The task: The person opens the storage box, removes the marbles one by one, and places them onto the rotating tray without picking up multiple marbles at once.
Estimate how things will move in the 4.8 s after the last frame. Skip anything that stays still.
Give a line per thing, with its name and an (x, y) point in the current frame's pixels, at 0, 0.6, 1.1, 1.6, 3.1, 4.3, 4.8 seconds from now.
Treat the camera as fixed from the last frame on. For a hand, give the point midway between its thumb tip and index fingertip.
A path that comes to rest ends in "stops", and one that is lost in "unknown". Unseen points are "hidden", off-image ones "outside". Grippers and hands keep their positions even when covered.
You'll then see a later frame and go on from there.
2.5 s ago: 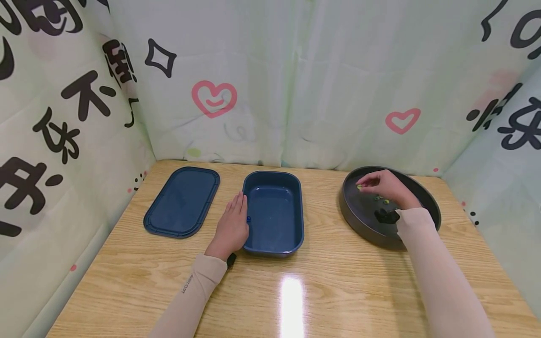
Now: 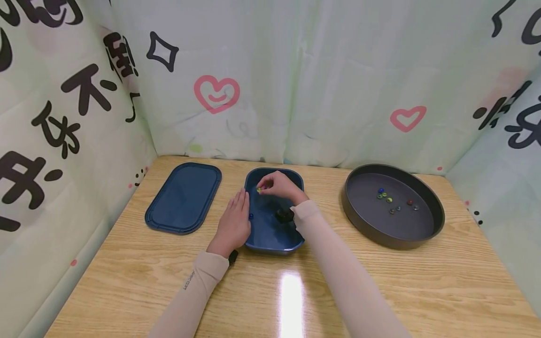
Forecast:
yellow-green glass marble: (259, 190) (266, 201) (266, 203) (251, 209) stops
right hand: (266, 191) (273, 201) (274, 200) (280, 186) (378, 172) (391, 193) (387, 194)

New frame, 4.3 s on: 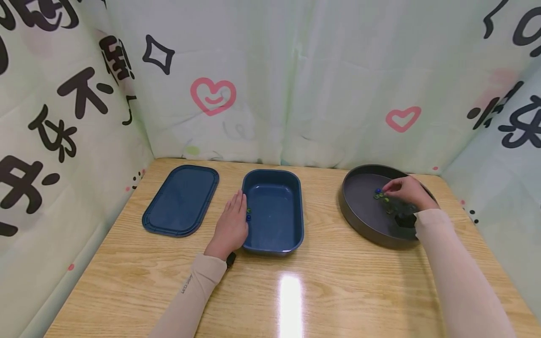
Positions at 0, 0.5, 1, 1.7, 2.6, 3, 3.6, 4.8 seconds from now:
clear yellowish glass marble: (381, 195) (381, 195) (382, 196) (386, 194) (386, 181) (373, 170) (336, 164) (266, 170)
right hand: (388, 193) (384, 194) (385, 196) (389, 193) (390, 181) (377, 171) (341, 165) (273, 170)

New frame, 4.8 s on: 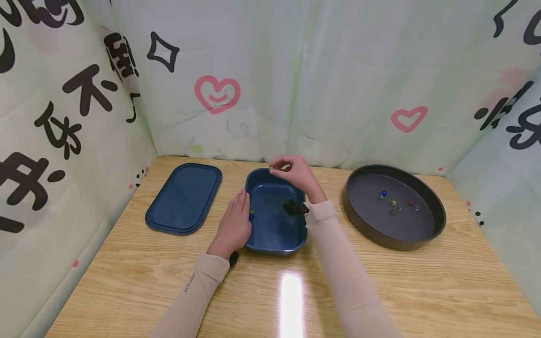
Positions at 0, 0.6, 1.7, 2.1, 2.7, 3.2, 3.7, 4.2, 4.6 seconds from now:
clear yellowish glass marble: (271, 169) (264, 179) (272, 199) (266, 195) stops
right hand: (277, 169) (271, 179) (278, 198) (277, 195) (281, 181) (303, 166) (336, 157) (371, 156) (391, 165)

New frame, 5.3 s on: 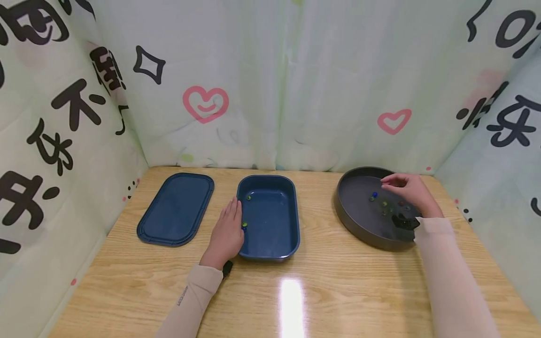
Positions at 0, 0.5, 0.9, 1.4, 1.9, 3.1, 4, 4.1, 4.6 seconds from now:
yellow-green glass marble: (385, 204) (385, 204) (385, 204) (385, 204) (383, 202) (380, 182) (337, 170) (331, 170) (288, 171)
right hand: (386, 185) (386, 192) (387, 199) (387, 202) (386, 201) (383, 183) (341, 171) (335, 170) (295, 171)

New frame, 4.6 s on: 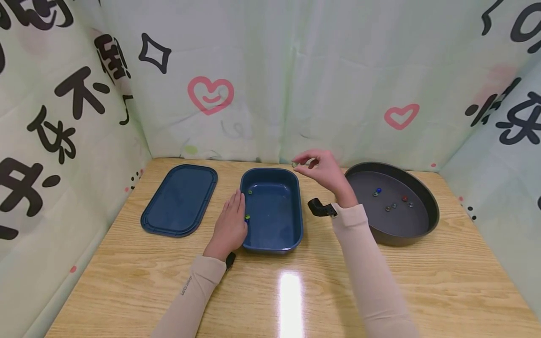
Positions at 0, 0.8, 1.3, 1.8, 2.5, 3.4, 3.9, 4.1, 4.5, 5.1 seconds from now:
yellow-green glass marble: (294, 165) (260, 175) (257, 186) (262, 200) (264, 205) (247, 212) stops
right hand: (300, 166) (266, 176) (265, 186) (268, 199) (271, 204) (268, 195) (274, 180) (284, 176) (313, 169) (359, 164)

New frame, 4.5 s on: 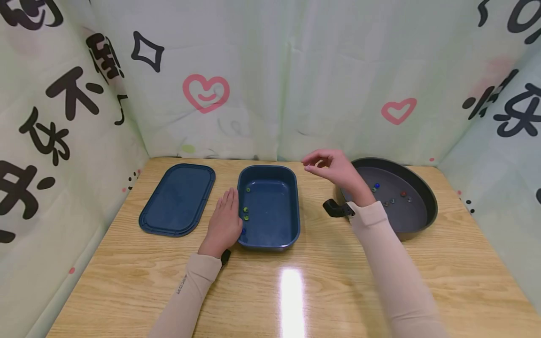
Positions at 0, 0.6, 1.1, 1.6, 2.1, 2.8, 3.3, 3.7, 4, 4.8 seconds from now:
clear teal glass marble: (374, 190) (374, 190) (374, 190) (374, 190) (374, 190) (373, 192) (372, 193) (375, 186) (378, 173) (336, 160)
right hand: (310, 166) (356, 161) (373, 168) (381, 178) (381, 186) (379, 192) (378, 194) (380, 187) (381, 175) (340, 162)

